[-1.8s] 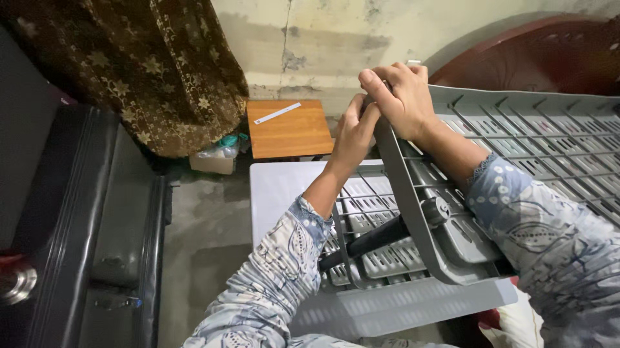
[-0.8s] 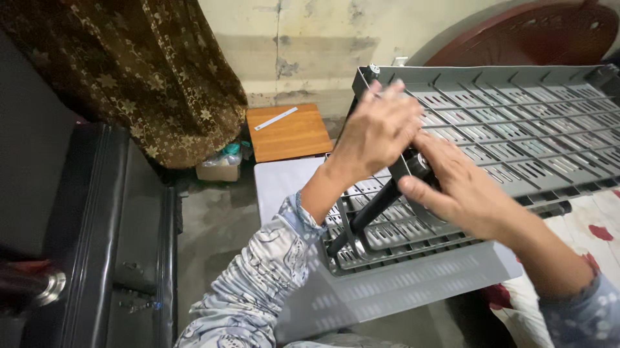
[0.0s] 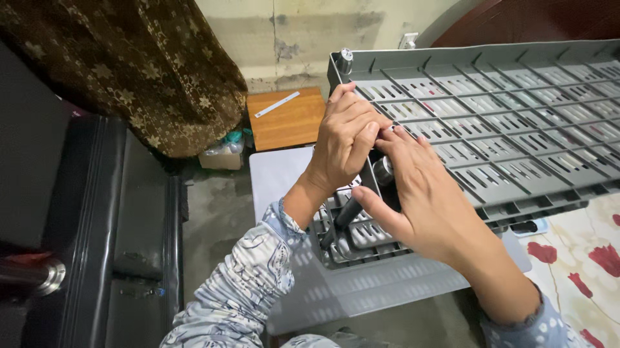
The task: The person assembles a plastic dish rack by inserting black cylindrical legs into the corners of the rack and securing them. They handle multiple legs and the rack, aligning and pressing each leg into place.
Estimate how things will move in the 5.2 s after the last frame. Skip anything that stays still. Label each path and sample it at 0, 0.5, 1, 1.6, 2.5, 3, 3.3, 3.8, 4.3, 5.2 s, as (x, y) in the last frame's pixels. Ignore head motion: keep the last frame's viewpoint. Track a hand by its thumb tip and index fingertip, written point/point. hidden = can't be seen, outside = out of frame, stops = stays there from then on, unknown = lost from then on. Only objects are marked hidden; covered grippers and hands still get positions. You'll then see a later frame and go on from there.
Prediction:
left hand: (371, 126)/(384, 127) (368, 110)/(374, 114) (440, 160)/(439, 141) (525, 222)/(554, 177) outside outside outside outside outside (563, 275)/(549, 263)
right hand: (359, 194)/(378, 141) (381, 163)/(397, 136) (438, 199)/(476, 164) (501, 212)/(539, 164) outside outside outside outside outside (532, 263)/(527, 264)

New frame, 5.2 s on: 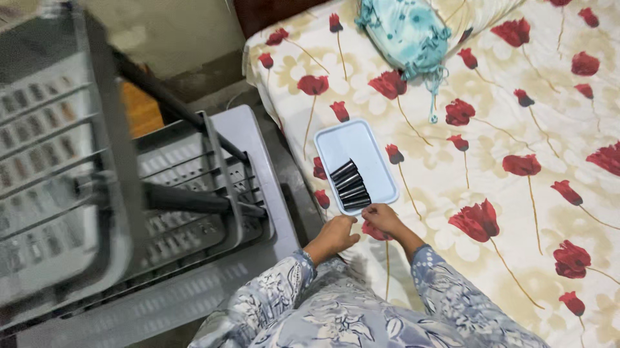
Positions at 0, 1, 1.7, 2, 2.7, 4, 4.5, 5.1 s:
black cylindrical leg: (357, 204) (356, 209) (348, 175) (325, 168) outside (17, 24) (24, 27) outside
left hand: (357, 237)/(354, 221) (362, 234)/(360, 224) (341, 194)/(339, 171) (318, 191)/(308, 153) (78, 271)/outside (126, 98)/(110, 94) (131, 97)/(117, 95) (120, 173)/(43, 139)
right hand: (362, 213)/(363, 213) (359, 207)/(361, 206) (355, 173)/(355, 171) (343, 162)/(341, 156) (4, 197)/outside outside outside outside

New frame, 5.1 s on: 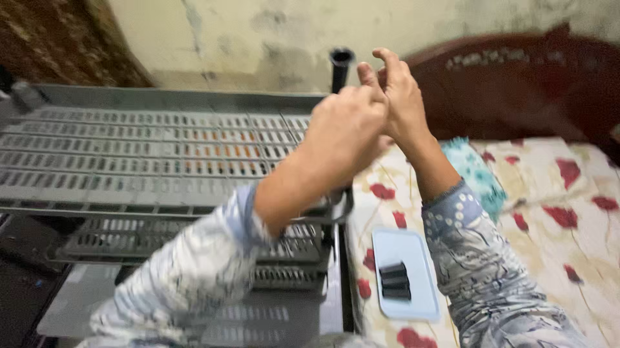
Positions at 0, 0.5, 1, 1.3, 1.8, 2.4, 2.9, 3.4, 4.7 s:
black cylindrical leg: (396, 293) (396, 293) (396, 293) (396, 293) (404, 299) (423, 282) (471, 225) (488, 157) (377, 118)
left hand: (387, 144)/(373, 117) (462, 262)/(448, 237) (426, 306)/(416, 294) (426, 317)/(418, 305) (428, 319)/(420, 307) (428, 306)/(422, 295) (448, 245)/(452, 227) (463, 194)/(456, 151) (380, 141)/(371, 128)
right hand: (360, 71)/(376, 53) (428, 210)/(431, 209) (426, 302)/(422, 306) (418, 312)/(414, 315) (403, 304)/(402, 309) (415, 297)/(417, 294) (465, 236)/(469, 218) (515, 170)/(550, 135) (354, 102)/(369, 93)

